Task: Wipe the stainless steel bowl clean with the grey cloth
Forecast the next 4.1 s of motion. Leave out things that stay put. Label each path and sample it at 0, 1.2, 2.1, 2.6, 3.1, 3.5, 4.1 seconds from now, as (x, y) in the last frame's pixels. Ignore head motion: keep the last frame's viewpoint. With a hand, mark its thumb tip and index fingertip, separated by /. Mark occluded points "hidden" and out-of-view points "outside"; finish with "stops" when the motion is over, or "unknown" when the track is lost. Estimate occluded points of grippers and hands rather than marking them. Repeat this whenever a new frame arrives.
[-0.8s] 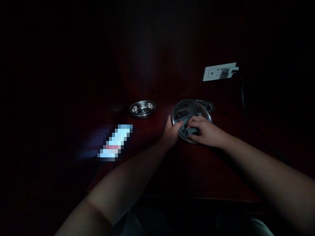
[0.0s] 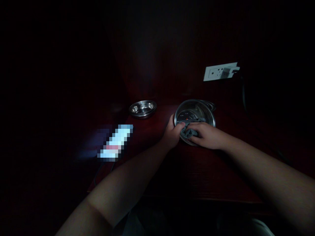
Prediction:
right hand: (188, 137)/(186, 138) (183, 141)/(177, 124) (185, 136)/(177, 126) (195, 137)/(177, 131) (195, 134)/(179, 132) (191, 131)/(179, 130) (190, 134)/(179, 130)

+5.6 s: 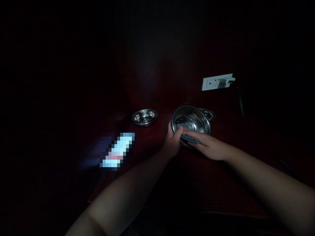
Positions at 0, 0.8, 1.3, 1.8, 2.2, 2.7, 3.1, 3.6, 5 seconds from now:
stainless steel bowl: (191, 126) (188, 127) (190, 127) (196, 131) (190, 129) (189, 127) (195, 130) stops
grey cloth: (190, 138) (190, 131) (189, 137) (193, 126) (193, 129) (188, 136) (190, 131) (194, 128) (193, 129)
right hand: (190, 143)/(177, 132) (200, 139)/(187, 139) (186, 140)/(177, 134) (199, 139)/(181, 128) (200, 138)/(188, 138) (188, 144)/(179, 138) (197, 143)/(177, 131) (203, 138)/(186, 134) (201, 138)/(186, 130)

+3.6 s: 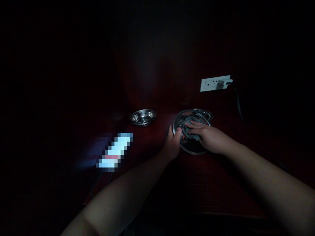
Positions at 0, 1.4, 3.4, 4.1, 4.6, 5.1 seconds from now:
stainless steel bowl: (193, 132) (192, 132) (187, 129) (189, 130) (192, 132) (194, 133)
grey cloth: (192, 128) (191, 129) (188, 138) (189, 131) stops
right hand: (201, 138)/(185, 135) (199, 138)/(185, 130) (197, 144)/(185, 145) (196, 141)/(181, 135) (193, 140)/(183, 128) (197, 144)/(179, 133)

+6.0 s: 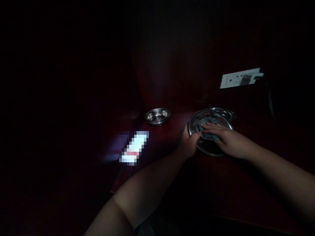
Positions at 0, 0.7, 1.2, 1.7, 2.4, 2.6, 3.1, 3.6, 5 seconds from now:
stainless steel bowl: (211, 132) (207, 131) (206, 130) (207, 130) (205, 129) (207, 130) (207, 131) (206, 130) (204, 130)
grey cloth: (208, 129) (207, 131) (207, 132) (207, 133) (205, 137) (206, 139) (205, 141) hidden (206, 143)
left hand: (199, 132)/(197, 122) (196, 132)/(194, 122) (195, 131)/(193, 121) (195, 131)/(194, 121) (194, 130)/(191, 120) (194, 130)/(192, 120) (194, 130)/(193, 121) (191, 130)/(191, 122) (193, 127)/(190, 122)
right hand: (217, 140)/(200, 132) (213, 142)/(202, 135) (212, 144)/(201, 138) (213, 144)/(202, 139) (207, 146)/(204, 146) (205, 147)/(203, 147) (204, 148)/(203, 148) unknown

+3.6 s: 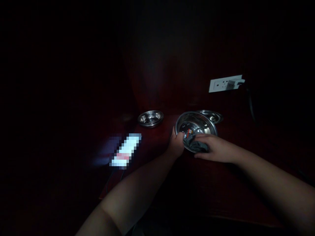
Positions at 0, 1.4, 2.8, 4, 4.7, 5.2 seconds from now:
stainless steel bowl: (196, 132) (194, 131) (192, 127) (199, 138) (196, 128) (198, 138)
grey cloth: hidden (196, 144) (192, 135) (218, 126) (219, 125) (217, 129)
left hand: (183, 132)/(183, 124) (184, 129)/(182, 124) (174, 122)/(185, 124) (176, 123)/(183, 128) stops

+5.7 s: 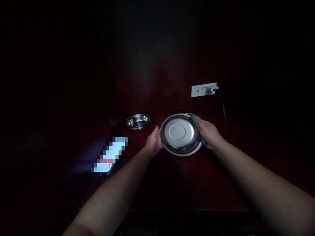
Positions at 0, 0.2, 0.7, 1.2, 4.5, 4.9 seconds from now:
stainless steel bowl: (181, 134) (181, 127) (179, 133) (182, 141) (182, 129) (179, 128)
right hand: (193, 117)/(191, 124) (200, 114)/(195, 121) (194, 117)/(191, 126) (189, 120)/(188, 126) (198, 115)/(194, 122) (198, 114)/(193, 123)

